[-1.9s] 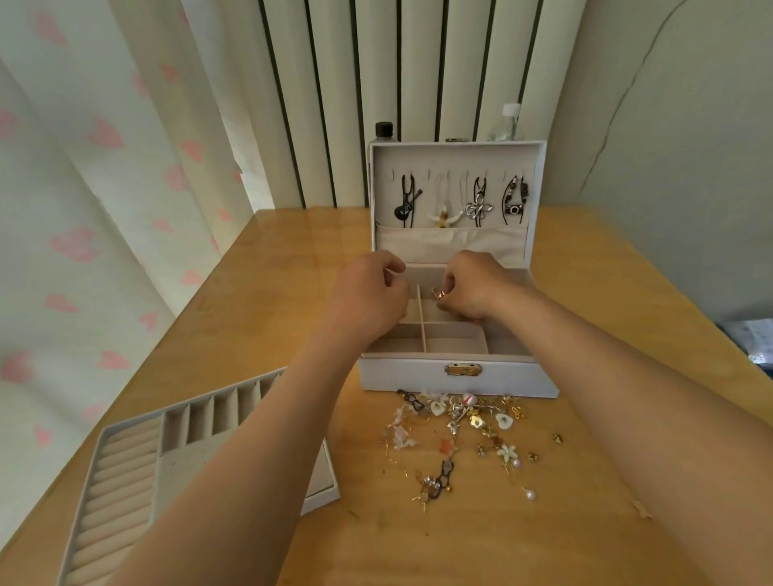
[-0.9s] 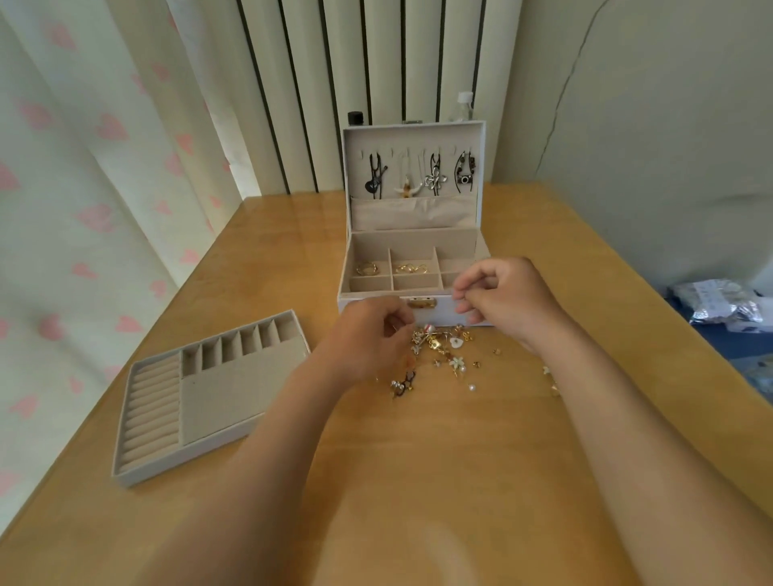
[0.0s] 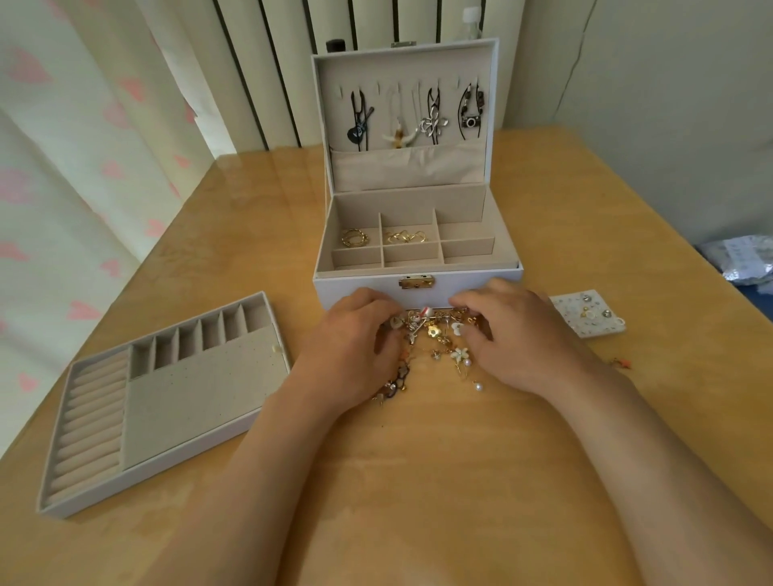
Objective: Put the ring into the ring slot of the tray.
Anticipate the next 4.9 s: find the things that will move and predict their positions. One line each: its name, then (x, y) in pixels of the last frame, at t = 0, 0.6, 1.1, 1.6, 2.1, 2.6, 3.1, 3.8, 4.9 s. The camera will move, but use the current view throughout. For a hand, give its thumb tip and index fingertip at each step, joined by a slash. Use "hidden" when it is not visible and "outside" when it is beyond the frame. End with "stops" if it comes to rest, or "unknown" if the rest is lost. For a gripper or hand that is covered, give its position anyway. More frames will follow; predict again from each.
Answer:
left hand: (395, 330)/(402, 312) (404, 342)/(406, 326) (410, 344)/(408, 334) (405, 336)/(410, 334) (372, 328)/(389, 306) (363, 332)/(384, 313) (389, 320)/(398, 301) (380, 320)/(395, 300) (387, 328)/(388, 329)
right hand: (463, 322)/(448, 301) (430, 328)/(424, 316) (437, 318)/(436, 311) (450, 327)/(451, 331) (431, 327)/(409, 311) (435, 323)/(416, 303) (437, 319)/(425, 314) (428, 318)/(412, 310) (445, 316)/(437, 315)

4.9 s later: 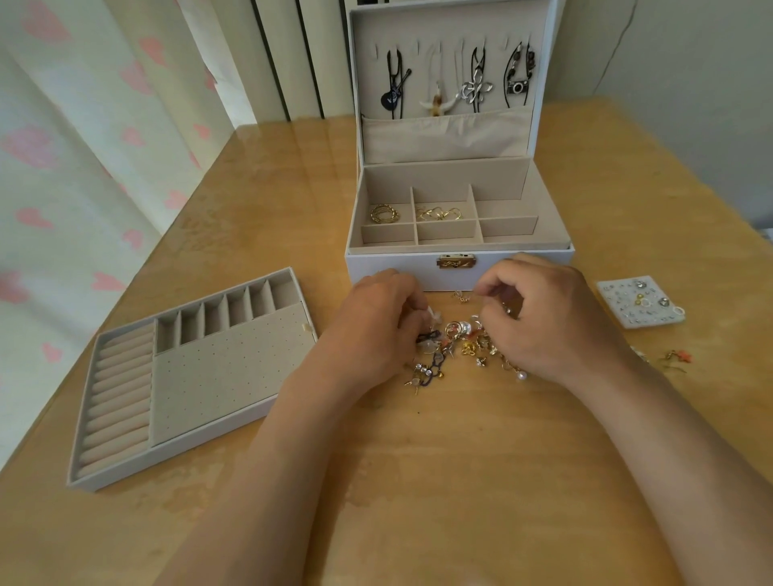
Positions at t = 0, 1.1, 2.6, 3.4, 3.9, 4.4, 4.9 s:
translucent flower earrings: hidden (418, 345) (464, 288) (477, 294) (507, 301) (520, 296) (511, 245)
left hand: (422, 310)/(423, 312) (372, 306)/(406, 320) (420, 352)/(415, 358) (458, 259)/(449, 288) (435, 243)/(449, 267) (442, 254)/(452, 273) (445, 193)/(453, 206)
right hand: (488, 300)/(479, 298) (491, 331)/(466, 327) (471, 270)/(471, 273) (483, 266)/(482, 268) (520, 258)/(459, 261) (508, 282)/(486, 278) (509, 172)/(500, 173)

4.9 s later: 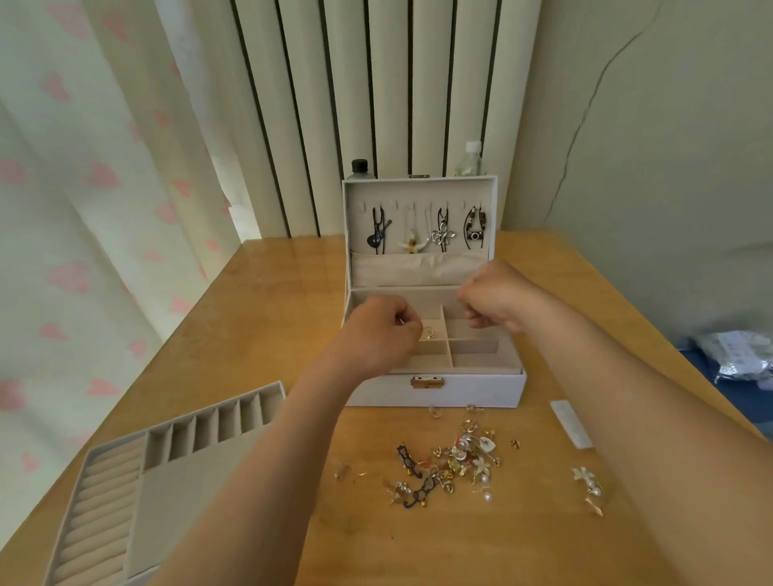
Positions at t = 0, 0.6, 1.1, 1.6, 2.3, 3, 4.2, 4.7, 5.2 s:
translucent flower earrings: (471, 362) (468, 323) stops
white flower pearl earring: (587, 481) (587, 481) (587, 481) (587, 481) (584, 453) (569, 491) (569, 491) hidden hidden
left hand: (413, 321)/(420, 332) (391, 312)/(401, 320) (386, 333)/(408, 324) (520, 426)/(520, 426) (527, 429)/(529, 411) (453, 412)/(451, 419) (237, 486)/(243, 493) (332, 452)/(325, 458) (332, 438)/(343, 432)
right hand: (468, 299)/(460, 299) (471, 299)/(459, 303) (512, 282)/(489, 287) (617, 417)/(597, 413) (591, 450)/(587, 451) (608, 459)/(574, 450) (271, 500)/(289, 502) (498, 441)/(476, 442) (482, 440)/(479, 446)

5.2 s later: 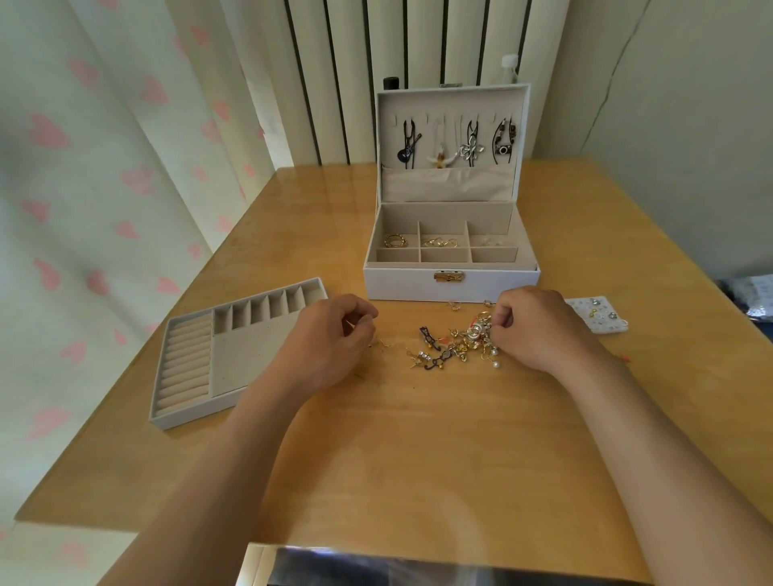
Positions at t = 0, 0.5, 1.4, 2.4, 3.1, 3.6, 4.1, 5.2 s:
white heart-shaped ring: hidden hidden (219, 323) (240, 322) stops
white heart-shaped ring: hidden hidden (261, 305) hidden (242, 322) (248, 319) (247, 324) (257, 322)
left hand: (366, 316)/(376, 313) (344, 319)/(356, 317) (170, 322)/(172, 321) (176, 315)/(183, 306) (184, 320)/(177, 320) (177, 319)/(182, 318) stops
right hand: (497, 329)/(494, 331) (493, 327)/(488, 328) (230, 304)/(219, 302) (210, 310)/(205, 315) (203, 317)/(196, 319) (205, 311)/(196, 314) (194, 317)/(195, 319) (205, 304)/(196, 309)

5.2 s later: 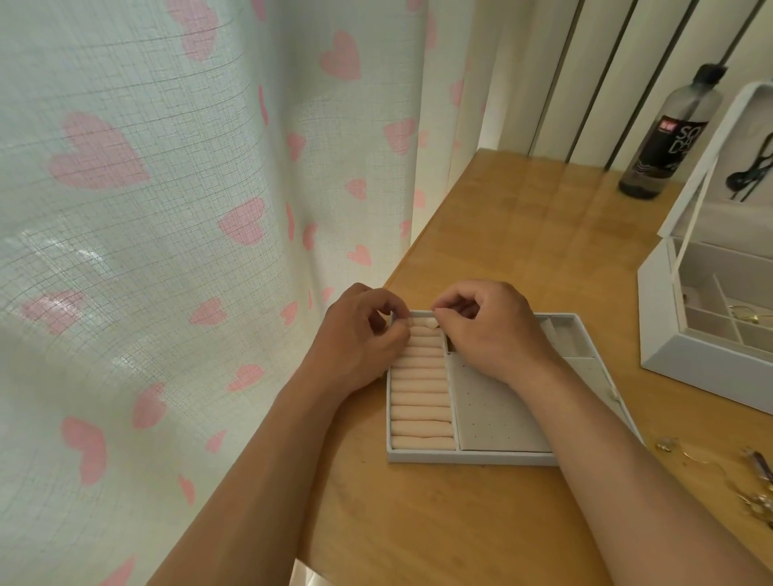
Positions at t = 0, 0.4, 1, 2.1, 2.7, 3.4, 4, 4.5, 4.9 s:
grey jewelry tray with ring slots: (501, 389) (501, 389) (505, 399) (579, 440) (591, 437) (627, 459) stops
left hand: (405, 316)/(410, 317) (373, 306)/(382, 283) (392, 365)/(402, 339) (474, 393)/(503, 414) (507, 383)/(503, 364) outside outside outside outside
right hand: (440, 307)/(430, 310) (537, 300)/(523, 282) (660, 419)/(630, 414) outside/(746, 499) outside outside outside outside outside

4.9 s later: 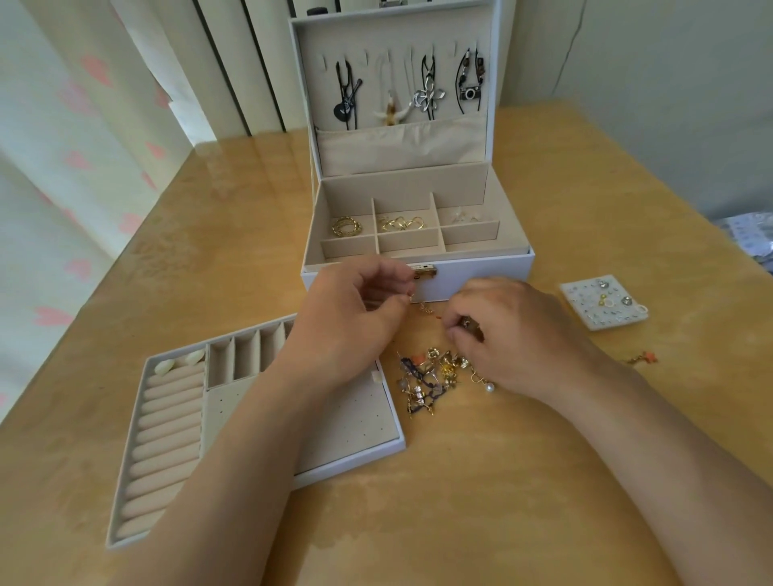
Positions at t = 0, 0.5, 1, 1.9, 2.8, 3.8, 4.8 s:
small silver and white ring: (404, 314) (399, 321) (401, 316) (180, 358) (132, 377) (151, 375) (141, 379)
silver ring with red accent: (464, 307) (466, 302) (461, 304) (274, 340) (186, 362) (181, 354) hidden
left hand: (401, 300)/(414, 279) (381, 312)/(403, 290) (399, 320)/(410, 309) (178, 357)/(176, 351) (126, 382)/(142, 361) (141, 375)/(153, 364) (137, 376)/(142, 367)
right hand: (453, 321)/(449, 328) (471, 308)/(465, 296) (466, 306)/(451, 299) (276, 359)/(274, 336) (196, 364)/(175, 358) (184, 335)/(182, 342) (194, 327)/(172, 355)

